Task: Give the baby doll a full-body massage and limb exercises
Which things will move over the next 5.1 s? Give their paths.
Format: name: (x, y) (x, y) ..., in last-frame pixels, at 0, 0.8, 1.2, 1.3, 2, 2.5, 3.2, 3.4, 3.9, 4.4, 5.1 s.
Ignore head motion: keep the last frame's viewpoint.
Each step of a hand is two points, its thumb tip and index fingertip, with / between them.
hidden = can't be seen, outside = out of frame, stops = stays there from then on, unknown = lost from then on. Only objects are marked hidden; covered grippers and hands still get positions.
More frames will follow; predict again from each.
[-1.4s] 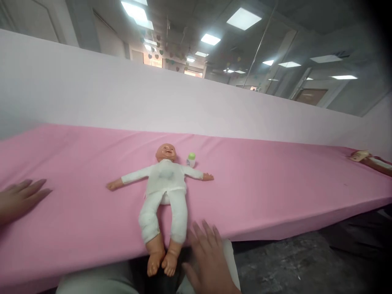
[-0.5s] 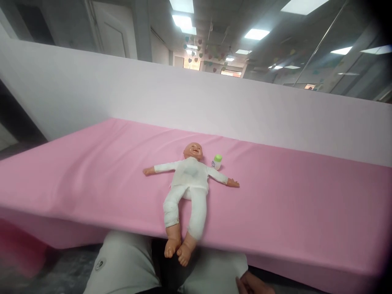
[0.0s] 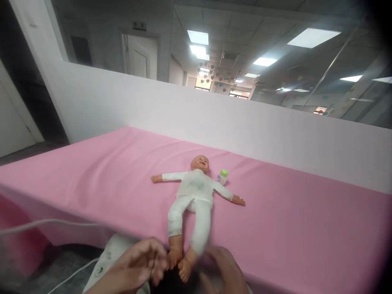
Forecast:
left hand: (158, 271)/(168, 257) (166, 261)/(183, 252) (163, 282)/(178, 253) (161, 274)/(175, 248) (193, 149)/(192, 152) (199, 160)/(195, 157) (195, 160)/(195, 158) (198, 161)/(196, 158) stops
right hand: (199, 274)/(203, 248) (197, 278)/(191, 253) outside/(189, 269) outside/(191, 270) (208, 162)/(212, 158) (202, 161)/(205, 159) (205, 164)/(206, 161) (203, 164)/(206, 161) (206, 161)/(206, 160) (205, 163)/(207, 159) (206, 160)/(206, 160)

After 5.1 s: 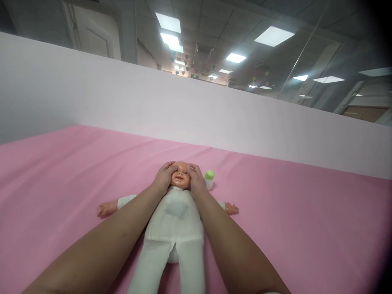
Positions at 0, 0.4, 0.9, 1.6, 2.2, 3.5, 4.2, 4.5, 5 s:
left hand: (179, 166)/(177, 163) (177, 167)/(175, 162) (181, 165)/(180, 162) (182, 167)/(180, 163) (177, 166)/(177, 161) (181, 168)/(178, 163) (173, 169)/(174, 167) (175, 180)/(172, 173) (176, 178)/(172, 172)

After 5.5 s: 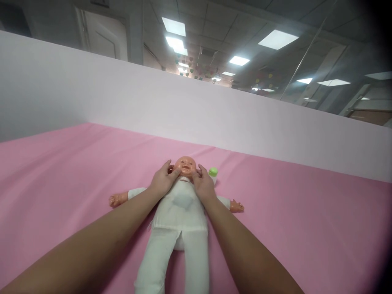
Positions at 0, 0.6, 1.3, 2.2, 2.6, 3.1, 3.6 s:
left hand: (179, 168)/(171, 160) (180, 170)/(177, 163) (185, 174)/(181, 163) (185, 175)/(179, 165) (179, 168)/(178, 165) (184, 174)/(178, 165) (176, 166)/(178, 164)
right hand: (193, 170)/(198, 164) (190, 172)/(195, 165) (184, 176)/(198, 164) (184, 176)/(194, 166) (192, 171)/(194, 166) (184, 176)/(195, 167) (195, 169)/(194, 167)

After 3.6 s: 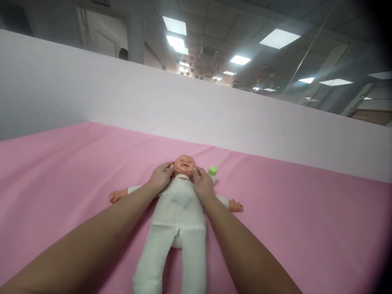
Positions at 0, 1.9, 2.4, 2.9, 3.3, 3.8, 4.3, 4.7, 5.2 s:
left hand: (175, 164)/(178, 163) (231, 213)/(234, 191) unknown
right hand: (194, 168)/(193, 166) (198, 169)/(193, 174) (197, 169)/(192, 175) unknown

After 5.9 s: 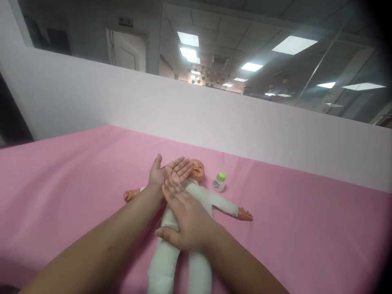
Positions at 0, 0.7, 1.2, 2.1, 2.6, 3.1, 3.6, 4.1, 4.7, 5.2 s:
left hand: (163, 153)/(185, 158) (160, 154)/(185, 160) (179, 165)/(203, 173) (172, 161)/(196, 168) (155, 155)/(180, 158) (169, 159)/(192, 166) (160, 155)/(182, 160) (176, 162)/(197, 170) (164, 156)/(183, 161) (181, 162)/(193, 164)
right hand: (158, 230)/(162, 184) (161, 225)/(167, 182) (167, 212)/(179, 174) (163, 220)/(172, 178) (167, 218)/(171, 181) (162, 230)/(170, 180) (167, 215)/(173, 179) (164, 217)/(176, 176) (162, 223)/(166, 184) (170, 205)/(176, 174)

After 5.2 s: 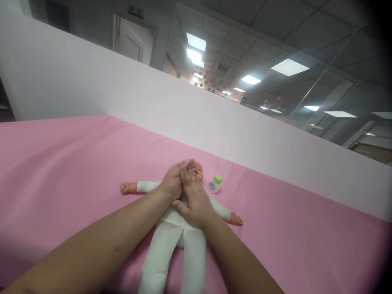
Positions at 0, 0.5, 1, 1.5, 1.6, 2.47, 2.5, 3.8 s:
baby doll in white outfit: (184, 208) (185, 202) (186, 200) (187, 196) (188, 196) (186, 199) stops
left hand: (188, 160)/(197, 164) (187, 188)/(190, 189) (184, 181)/(184, 184) (185, 187)/(190, 183) (193, 209)/(202, 208) (185, 183)/(189, 180) (185, 183)/(188, 181) (193, 210)/(203, 199)
right hand: (173, 201)/(181, 171) (190, 197)/(182, 192) (175, 251)/(163, 234) (189, 207)/(190, 184) (194, 198)/(194, 181) (186, 234)/(181, 198) (185, 238)/(177, 206) (202, 191)/(196, 185)

